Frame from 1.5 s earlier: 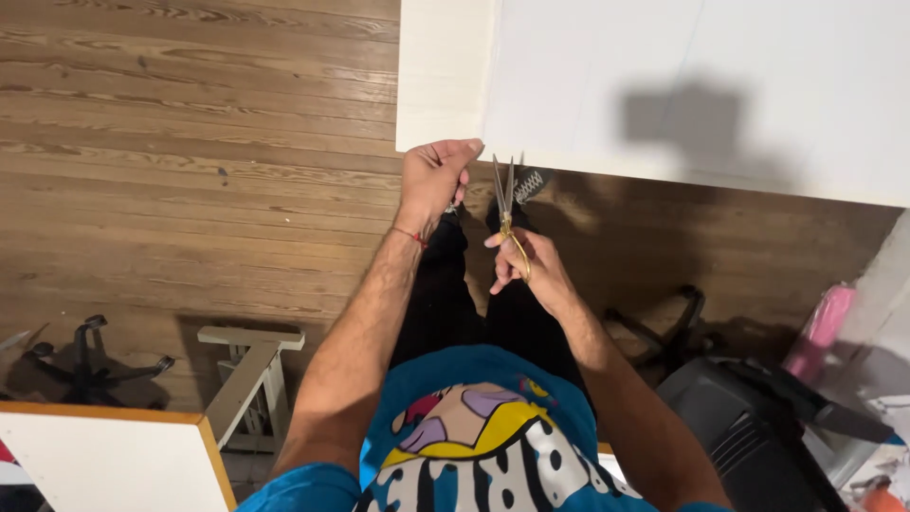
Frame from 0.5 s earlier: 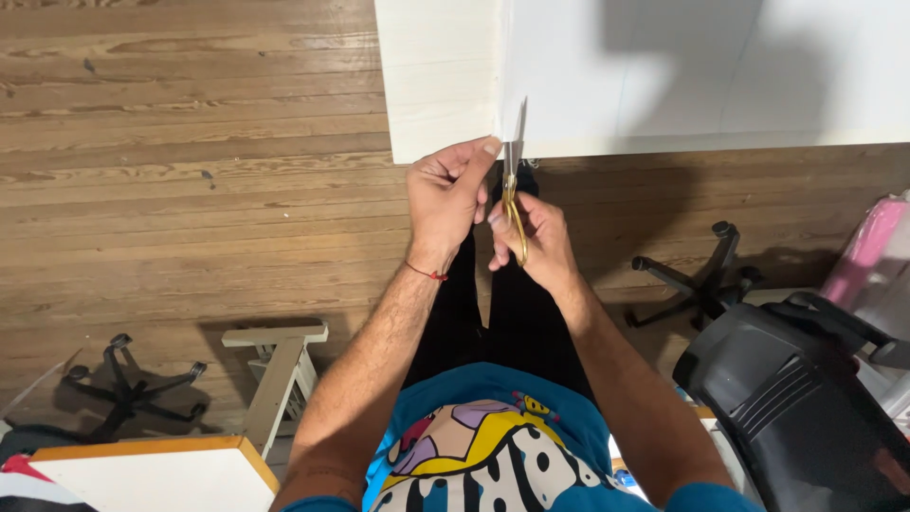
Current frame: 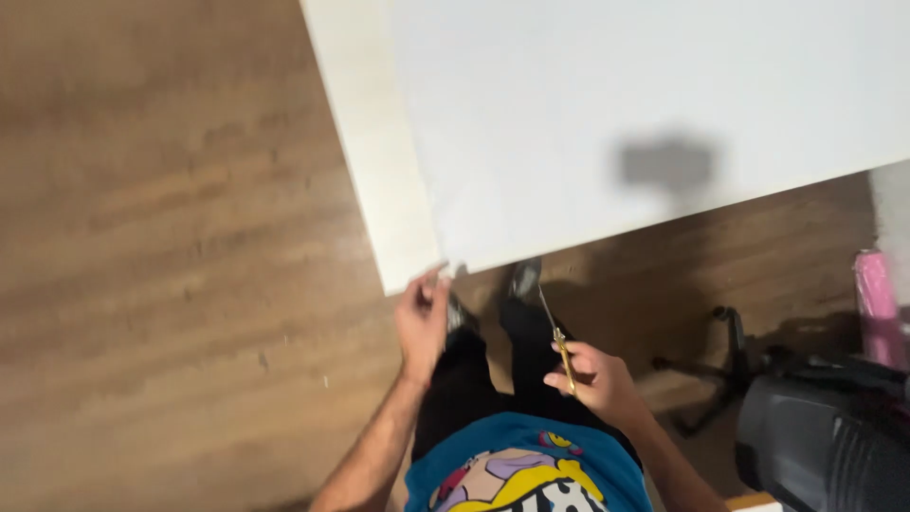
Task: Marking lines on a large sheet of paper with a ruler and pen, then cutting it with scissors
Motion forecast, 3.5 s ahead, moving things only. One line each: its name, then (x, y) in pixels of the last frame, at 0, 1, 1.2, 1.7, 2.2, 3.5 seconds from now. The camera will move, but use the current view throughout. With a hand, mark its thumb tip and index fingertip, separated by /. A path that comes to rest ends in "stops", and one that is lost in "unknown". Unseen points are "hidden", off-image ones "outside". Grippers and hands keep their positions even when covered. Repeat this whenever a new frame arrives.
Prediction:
gold-handled scissors: (559, 338) (645, 158) (674, 155) (700, 119) stops
green plastic ruler: hidden outside outside (689, 25) (536, 56) (526, 90)
left hand: (450, 282)/(446, 281) (676, 155)/(674, 136) (722, 145)/(707, 122) (605, 198)/(580, 178) (551, 185)/(514, 150) (559, 207)/(520, 170)
right hand: (549, 380)/(556, 362) outside outside (563, 143)/(548, 109) (556, 156)/(565, 123) (557, 188)/(568, 157)

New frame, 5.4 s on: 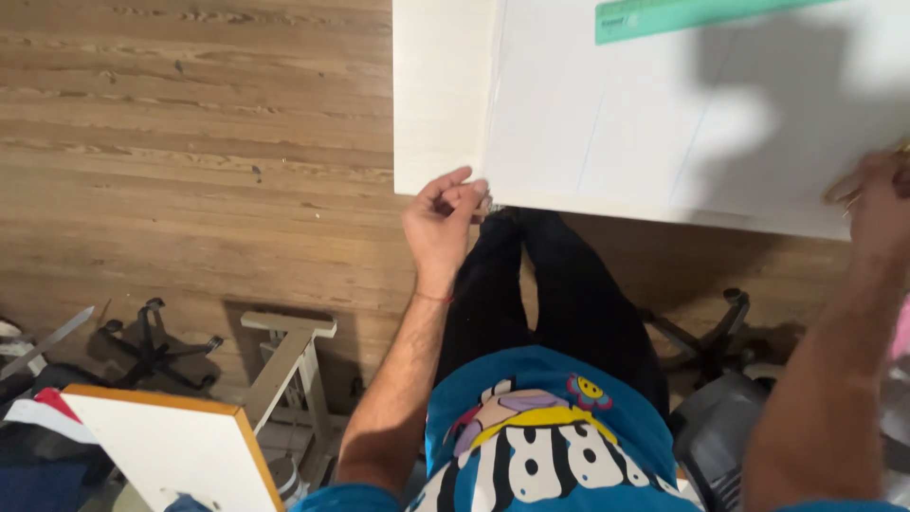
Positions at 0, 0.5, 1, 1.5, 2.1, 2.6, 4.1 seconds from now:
gold-handled scissors: (879, 174) (777, 220) (519, 274) (477, 265) (465, 224) (465, 225) (465, 202)
left hand: (483, 179)/(473, 169) (480, 190)/(485, 195) (475, 190)/(480, 190) (474, 187)/(479, 188) (474, 185)/(478, 188) (472, 184)/(476, 188) (482, 183)/(485, 189)
right hand: (867, 181)/(847, 204) (743, 231)/(758, 211) (533, 316)/(530, 287) (471, 295)/(479, 264) (462, 244)/(475, 234) (461, 244)/(473, 233) (458, 228)/(474, 222)

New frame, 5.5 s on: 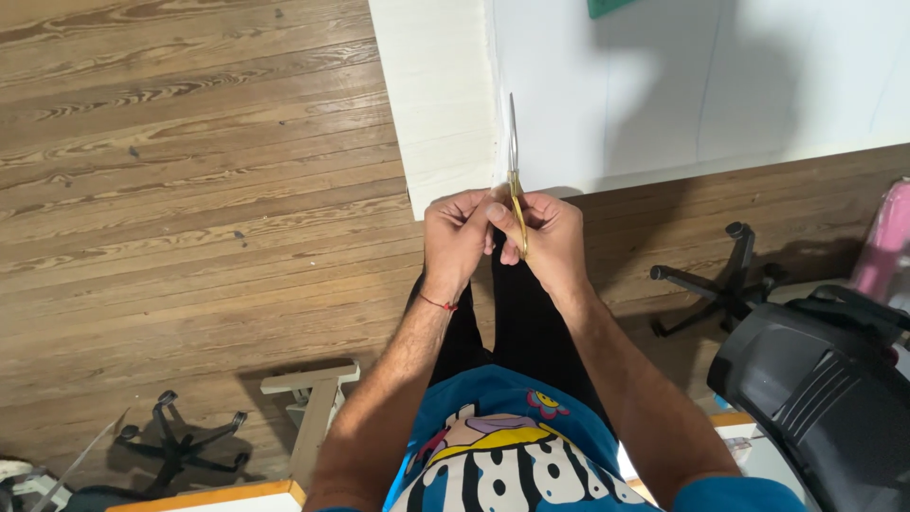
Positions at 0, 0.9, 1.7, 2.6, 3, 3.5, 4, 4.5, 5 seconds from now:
gold-handled scissors: (515, 179) (514, 122) (516, 72) outside outside outside outside (576, 97) (673, 165)
thin white paper strip: hidden hidden hidden (506, 173) (507, 160) (505, 127) (500, 107) (410, 49) outside
left hand: (496, 197)/(503, 197) (496, 194)/(508, 195) (497, 193)/(504, 192) (500, 196)/(507, 198) (503, 198)/(508, 200) (505, 184)/(512, 196) (503, 187)/(510, 197) (356, 169)/(364, 178) (546, 172)/(559, 102)
right hand: (487, 207)/(499, 213) (488, 148)/(499, 161) (489, 100)/(500, 118) (492, 22)/(504, 53) outside/(505, 18) outside outside (560, 136)/(558, 143) (614, 172)/(653, 149)

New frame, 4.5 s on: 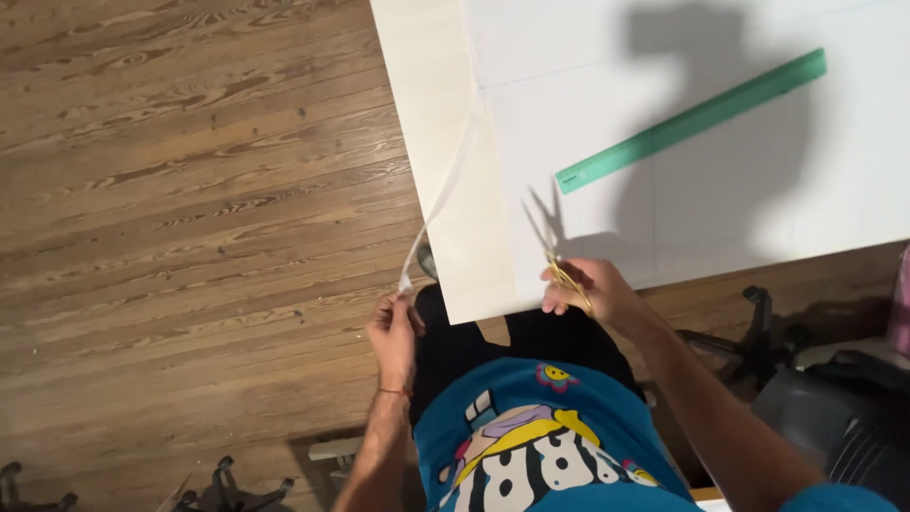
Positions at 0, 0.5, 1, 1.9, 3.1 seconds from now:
gold-handled scissors: (555, 259) (629, 296) (568, 187) (677, 154) (831, 202)
green plastic ruler: (692, 121) (692, 121) (692, 121) (630, 128) (792, 120)
thin white paper strip: (444, 196) (446, 130) (446, 130) (446, 130) (446, 116)
left hand: (409, 295)/(415, 301) (539, 306)/(543, 265) (531, 268)/(528, 248) (586, 218)/(547, 156) (462, 162)/(444, 137)
right hand: (545, 287)/(546, 285) (588, 301)/(615, 283) (546, 224)/(569, 169) (636, 186)/(676, 135) (761, 199)/(805, 196)

